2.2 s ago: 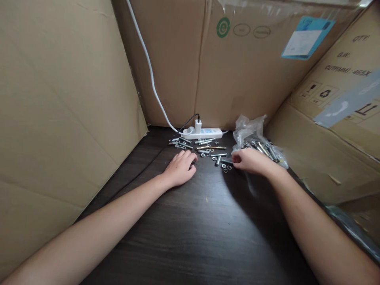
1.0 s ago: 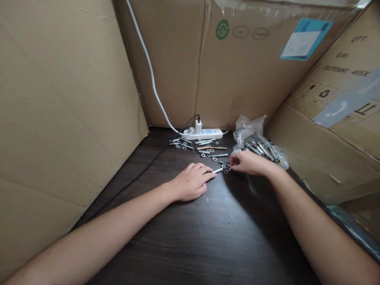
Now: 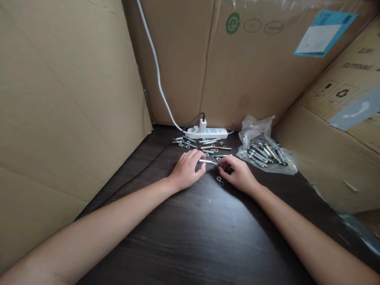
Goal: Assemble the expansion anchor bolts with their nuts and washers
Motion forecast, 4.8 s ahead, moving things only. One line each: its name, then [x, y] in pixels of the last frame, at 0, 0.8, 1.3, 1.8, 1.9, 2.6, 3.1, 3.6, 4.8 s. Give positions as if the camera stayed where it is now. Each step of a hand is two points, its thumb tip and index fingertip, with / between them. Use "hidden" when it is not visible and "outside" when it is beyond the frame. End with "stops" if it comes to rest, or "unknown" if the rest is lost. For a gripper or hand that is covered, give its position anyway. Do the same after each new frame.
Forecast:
silver expansion sleeve: [203, 161] [205, 163] [200, 157] hidden hidden hidden [202, 166] stops
threaded anchor bolt: [213, 163] [210, 165] [202, 154] [206, 156] [207, 158] [210, 166] stops
flat silver washer: [218, 179] [218, 179] [218, 179] [218, 179] [218, 179] [214, 166] [207, 165] [207, 166] hidden
thin spring washer: [221, 184] [221, 184] [221, 184] [221, 184] [221, 184] [221, 184] [221, 184] [221, 183] [213, 165]
left hand: [203, 165]/[204, 163] [209, 166]/[212, 165] [204, 154]/[204, 162] [208, 161]/[207, 166] [209, 163]/[205, 170] [211, 171]/[206, 176] [210, 170]/[211, 165] [211, 169]/[212, 169] [211, 171]/[212, 172]
right hand: [220, 170]/[219, 167] [214, 170]/[213, 165] [231, 176]/[229, 175] [229, 182]/[224, 179] [229, 182]/[225, 179] [216, 165]/[217, 172] [224, 175]/[226, 178] [223, 185]/[224, 184] [216, 165]/[217, 171]

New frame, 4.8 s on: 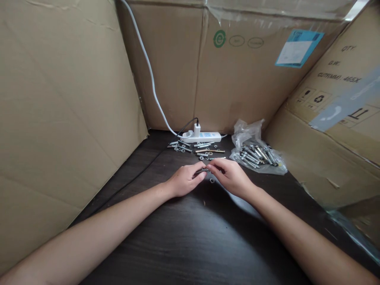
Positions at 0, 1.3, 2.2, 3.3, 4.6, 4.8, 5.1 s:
silver hex nut: [212, 180] [211, 170] [208, 172] stops
right hand: [210, 167]/[211, 174] [215, 176]/[212, 172] [208, 168]/[213, 179] [209, 173]/[213, 183] [208, 171]/[213, 184] [210, 173]/[209, 177] [209, 174]/[210, 179]

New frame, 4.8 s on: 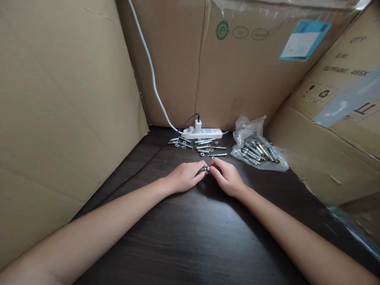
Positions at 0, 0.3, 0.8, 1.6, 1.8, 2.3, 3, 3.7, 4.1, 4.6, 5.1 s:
right hand: [210, 169]/[210, 172] [209, 169]/[211, 175] [209, 172]/[209, 172] [210, 170]/[210, 174] [210, 168]/[213, 175] [209, 170]/[210, 174] [209, 170]/[214, 179] [210, 168]/[214, 178] [209, 170]/[211, 176] stops

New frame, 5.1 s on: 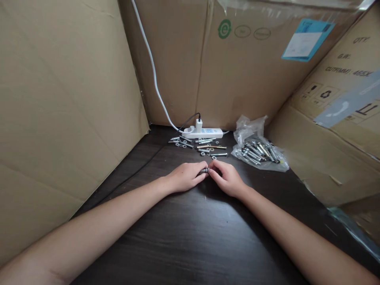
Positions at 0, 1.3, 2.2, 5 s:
right hand: [209, 171]/[210, 174] [209, 168]/[214, 178] [209, 171]/[212, 176] outside

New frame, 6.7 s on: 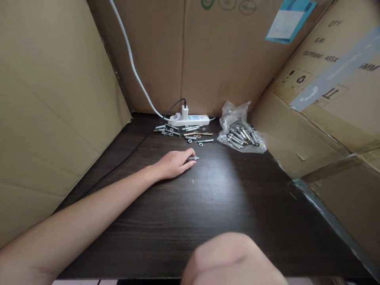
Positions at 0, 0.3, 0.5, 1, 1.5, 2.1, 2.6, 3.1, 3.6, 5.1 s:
silver expansion sleeve: [190, 158] [191, 159] [191, 158] [193, 152] [194, 153] [194, 153] [253, 133] [252, 133] [243, 131] hidden
threaded anchor bolt: [194, 158] [195, 158] [195, 157] [195, 147] [193, 152] [193, 153] [252, 131] [251, 132] [242, 130] hidden
flat silver washer: [194, 158] [195, 158] [195, 157] [195, 146] [189, 150] hidden hidden hidden hidden hidden
thin spring washer: [195, 158] [196, 158] [196, 157] [195, 146] [189, 149] hidden hidden hidden hidden hidden
silver hex nut: [196, 158] [197, 158] [197, 157] [196, 146] [188, 149] hidden hidden hidden hidden hidden
silver sleeved anchor bolt: [205, 141] [205, 141] [205, 141] [205, 141] [205, 141] [205, 141] [205, 141] [205, 141] [205, 141] [192, 142]
left hand: [195, 163]/[195, 159] [195, 163]/[195, 159] [196, 162]/[196, 158] [196, 150]/[197, 151] [190, 143]/[190, 149] [189, 149]/[192, 149] [191, 152]/[190, 155] [192, 154]/[190, 157] [185, 153]/[187, 156] [180, 151]/[187, 139]

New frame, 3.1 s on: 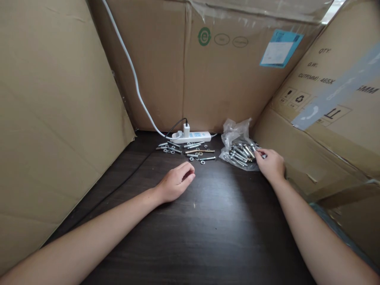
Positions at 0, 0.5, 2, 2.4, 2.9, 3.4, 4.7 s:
silver expansion sleeve: [256, 150] [246, 149] hidden hidden hidden hidden hidden
threaded anchor bolt: [255, 149] [245, 148] hidden hidden hidden hidden hidden
silver sleeved anchor bolt: [207, 159] [207, 159] [194, 160] [192, 174] [194, 171] [195, 169] [197, 175]
flat silver washer: [191, 159] [191, 159] [191, 165] [192, 181] stops
small silver ring washer: [202, 162] [202, 162] [200, 163] [199, 178] [199, 178] [199, 178] hidden
left hand: [193, 175]/[192, 178] [186, 173]/[189, 176] [182, 170]/[188, 158] [187, 176]/[188, 175] [190, 175]/[192, 174] [189, 173]/[191, 171] [194, 178]/[196, 175]
right hand: [257, 152]/[256, 151] [249, 153]/[243, 152] [205, 162]/[202, 160] [204, 176]/[200, 175] [207, 172]/[201, 170] [209, 172]/[201, 167] [201, 178]/[196, 176]

